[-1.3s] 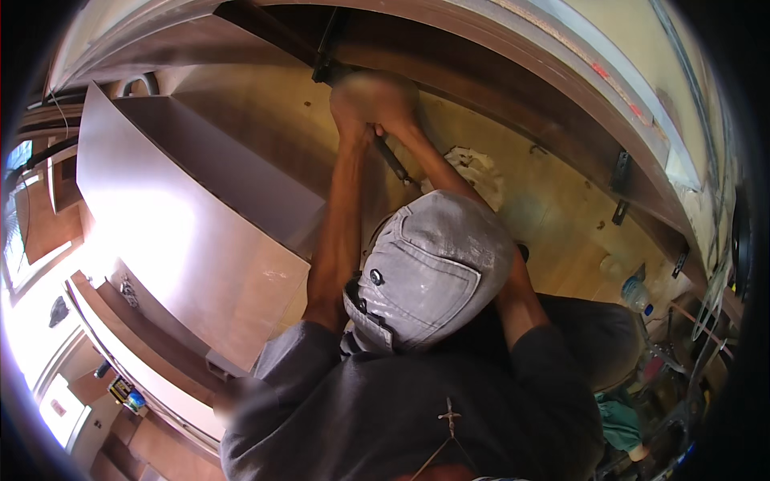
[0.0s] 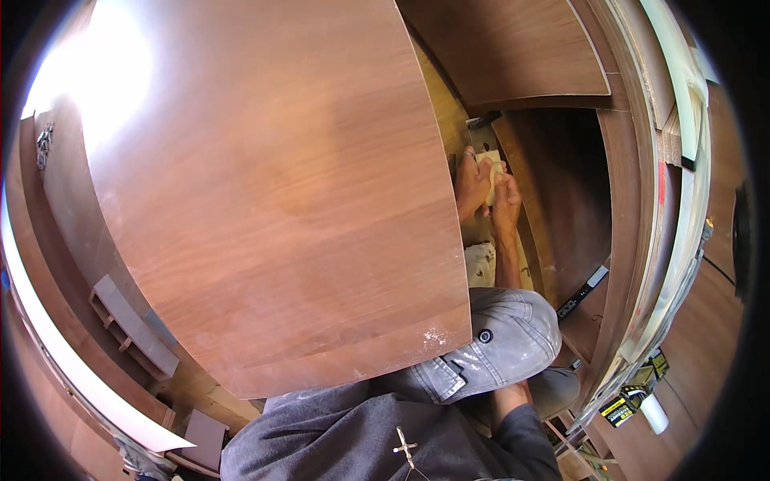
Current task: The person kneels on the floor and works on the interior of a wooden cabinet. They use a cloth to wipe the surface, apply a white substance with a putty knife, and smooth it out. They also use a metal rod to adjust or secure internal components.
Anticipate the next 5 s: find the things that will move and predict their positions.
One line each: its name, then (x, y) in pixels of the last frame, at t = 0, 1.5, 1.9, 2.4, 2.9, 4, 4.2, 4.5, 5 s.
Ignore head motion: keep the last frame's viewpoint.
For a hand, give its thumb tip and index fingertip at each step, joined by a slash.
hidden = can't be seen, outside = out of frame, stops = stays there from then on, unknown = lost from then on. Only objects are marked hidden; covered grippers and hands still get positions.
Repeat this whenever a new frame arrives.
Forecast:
metal scraper blade with tape-wrapped handle: (487, 160) (482, 159) (483, 154) (485, 157) (470, 146) (435, 184) (450, 167) (469, 171) (485, 202)
left hand: (486, 159)/(482, 152) (481, 155)/(474, 144) (482, 151)/(481, 148) (483, 153)/(480, 148) (483, 151)/(479, 145) (437, 181)/(438, 174) (446, 183)/(448, 175) (460, 183)/(461, 175) (474, 149)/(463, 119)
right hand: (501, 174)/(491, 176) (496, 172)/(486, 172) (494, 169)/(485, 169) (494, 172)/(486, 170) (494, 170)/(485, 170) (477, 170)/(484, 159) (468, 165)/(472, 159) (474, 181)/(466, 180) (496, 198)/(486, 198)

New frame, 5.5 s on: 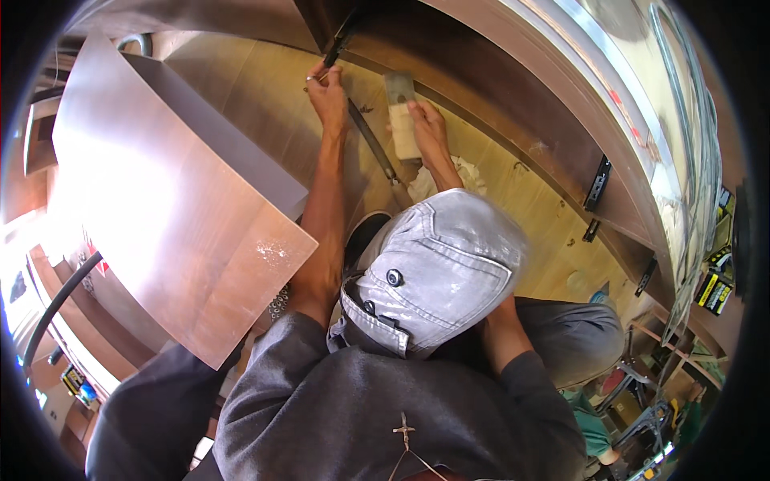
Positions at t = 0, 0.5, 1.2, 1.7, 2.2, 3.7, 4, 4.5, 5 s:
metal scraper blade with tape-wrapped handle: (403, 117) (352, 90) (371, 91) (399, 88) (372, 93) (388, 90) (384, 90) (386, 109) (533, 191)
left hand: (332, 68)/(321, 63) (317, 77)/(309, 78) (315, 84)/(311, 80) (324, 131)/(322, 122) (327, 124)/(324, 114) (329, 122)/(326, 114) (337, 126)/(333, 115) (305, 113)/(301, 105) (307, 82)/(304, 74)
right hand: (407, 101)/(402, 107) (353, 76)/(357, 81) (376, 77)/(376, 78) (389, 71)/(388, 76) (376, 79)/(378, 81) (386, 75)/(385, 79) (387, 75)/(389, 79) (390, 101)/(390, 102) (523, 176)/(525, 172)

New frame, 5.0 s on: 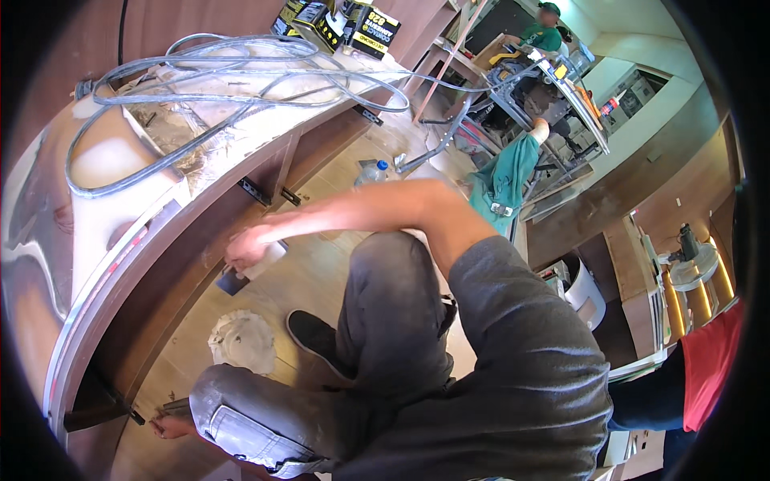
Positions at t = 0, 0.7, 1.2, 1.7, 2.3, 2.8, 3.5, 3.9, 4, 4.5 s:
metal scraper blade with tape-wrapped handle: (250, 267) (239, 298) (237, 305) (234, 312) (216, 327) (170, 371) (156, 398) stops
black metal drawer slide: (128, 409) (124, 401) (124, 400) (121, 400) (126, 393) (126, 415) stops
left hand: (153, 422)/(148, 421) (128, 415)/(123, 402) (127, 418)/(123, 403) (127, 415)/(127, 403) (132, 409)/(136, 398) (156, 427)/(157, 412) (145, 404)/(144, 393) stops
right hand: (234, 278)/(234, 271) (227, 305)/(229, 301) (225, 311)/(226, 307) (224, 317)/(224, 314) (221, 334)/(209, 327) (170, 369)/(174, 369) (151, 395)/(160, 397) (150, 396)/(156, 400) (152, 396)/(156, 400) (153, 399)/(149, 397)

